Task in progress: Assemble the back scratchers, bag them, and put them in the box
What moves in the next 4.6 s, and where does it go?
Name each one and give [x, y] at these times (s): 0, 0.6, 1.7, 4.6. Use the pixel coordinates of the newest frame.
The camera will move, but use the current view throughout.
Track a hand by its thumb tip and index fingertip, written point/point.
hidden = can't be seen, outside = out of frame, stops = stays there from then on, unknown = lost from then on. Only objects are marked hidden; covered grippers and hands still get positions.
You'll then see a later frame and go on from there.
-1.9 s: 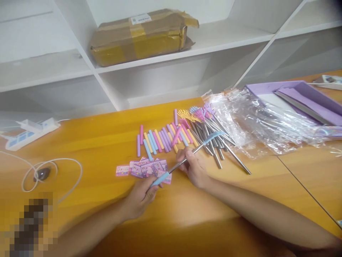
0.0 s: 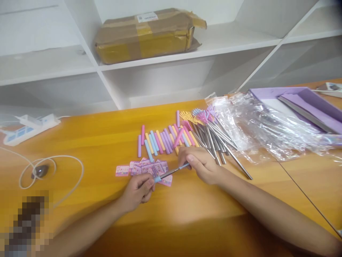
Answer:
blue telescopic back scratcher: [172, 172] [168, 177] [167, 177] [173, 114]
left hand: [152, 179]/[150, 190] [154, 181]/[152, 192] [154, 180]/[154, 191] [112, 133]/[119, 128]
right hand: [188, 156]/[181, 168] [185, 165]/[179, 176] [178, 171]/[178, 176] unknown

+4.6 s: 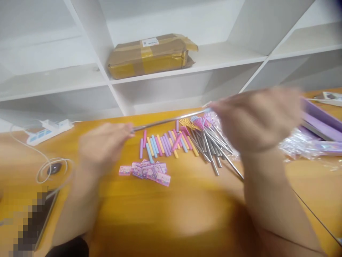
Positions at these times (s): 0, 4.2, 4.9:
blue telescopic back scratcher: [168, 121] [172, 109] [157, 147]
left hand: [120, 134]/[126, 130] [107, 126]/[99, 123] [149, 151]/[149, 147]

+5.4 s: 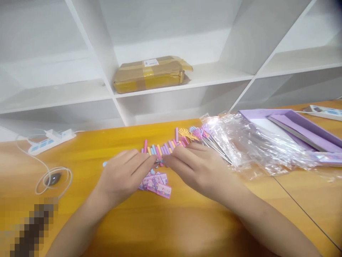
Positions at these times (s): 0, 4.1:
blue telescopic back scratcher: [158, 158] [161, 184]
left hand: [150, 165]/[155, 160] [140, 189]/[149, 176]
right hand: [173, 158]/[172, 164] [198, 196]/[189, 187]

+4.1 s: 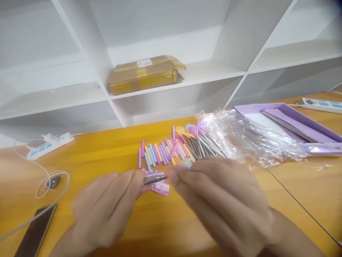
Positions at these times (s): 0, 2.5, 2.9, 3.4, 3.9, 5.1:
blue telescopic back scratcher: [153, 180] [155, 163] [149, 157] [173, 142] [160, 151] [162, 147]
clear plastic bag: hidden [153, 134] [145, 125] [132, 123] [70, 120] [91, 132]
left hand: [135, 187]/[142, 174] [166, 161]/[166, 161] [160, 157]/[158, 162] [157, 155]/[153, 160] [119, 140]/[123, 142] [130, 141]/[133, 145]
right hand: [185, 189]/[178, 181] [165, 134]/[170, 143] [154, 148]/[153, 147] [171, 132]/[170, 138] [162, 153]/[159, 155] [166, 149]/[165, 147]

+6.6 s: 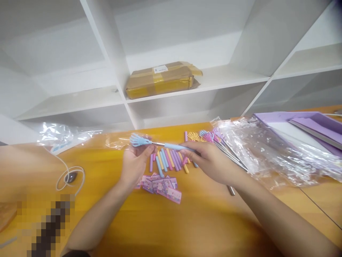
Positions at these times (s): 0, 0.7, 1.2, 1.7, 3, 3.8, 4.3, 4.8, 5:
blue telescopic back scratcher: [163, 145] [152, 147] [145, 151] [145, 146] [159, 144] [155, 146] [154, 145] [157, 153] [158, 153]
clear plastic bag: [94, 138] [113, 145] [136, 147] [139, 141] [155, 136] [148, 137] [146, 137] [149, 143] [152, 145]
left hand: [154, 145]/[149, 140] [161, 151]/[159, 146] [177, 167]/[174, 163] [178, 174]/[177, 173] [167, 158]/[171, 149] [173, 169]/[172, 153] [176, 169]/[171, 160] [177, 180]/[172, 168] [175, 176]/[170, 167]
right hand: [181, 149]/[187, 161] [184, 153]/[182, 153] [178, 164]/[176, 163] [173, 169]/[174, 169] [174, 171]/[175, 172] [176, 165]/[178, 167] [170, 165]/[184, 173] [174, 165]/[180, 180] [175, 166]/[182, 179]

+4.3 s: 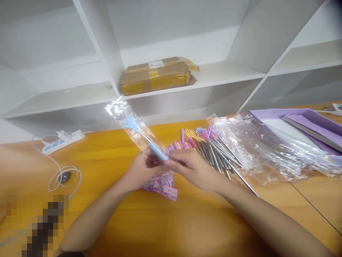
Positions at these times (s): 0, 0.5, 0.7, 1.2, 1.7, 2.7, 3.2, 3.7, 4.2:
blue telescopic back scratcher: [149, 143] [152, 151] [153, 151] [159, 194] [156, 227] [157, 229] [159, 235] [159, 234] [169, 234]
clear plastic bag: [141, 135] [144, 142] [147, 143] [158, 187] [156, 220] [157, 223] [159, 228] [159, 228] [168, 228]
pink label card: [170, 193] [170, 193] [170, 193] [170, 193] [170, 193] [174, 176] [174, 188] [164, 194] [167, 189]
left hand: [171, 168]/[166, 158] [172, 179]/[167, 167] [170, 175]/[166, 165] [150, 162]/[150, 157] [156, 177]/[154, 180] [159, 184]/[159, 177] [160, 190]/[166, 182] [159, 180]/[165, 178] [164, 188]/[167, 173]
right hand: [165, 164]/[179, 171] [168, 164]/[176, 178] [170, 165]/[178, 177] [170, 227]/[175, 231] [174, 206]/[177, 198] [173, 181]/[176, 183] [181, 188]/[175, 188] [173, 199]/[171, 200] [174, 193]/[168, 190]

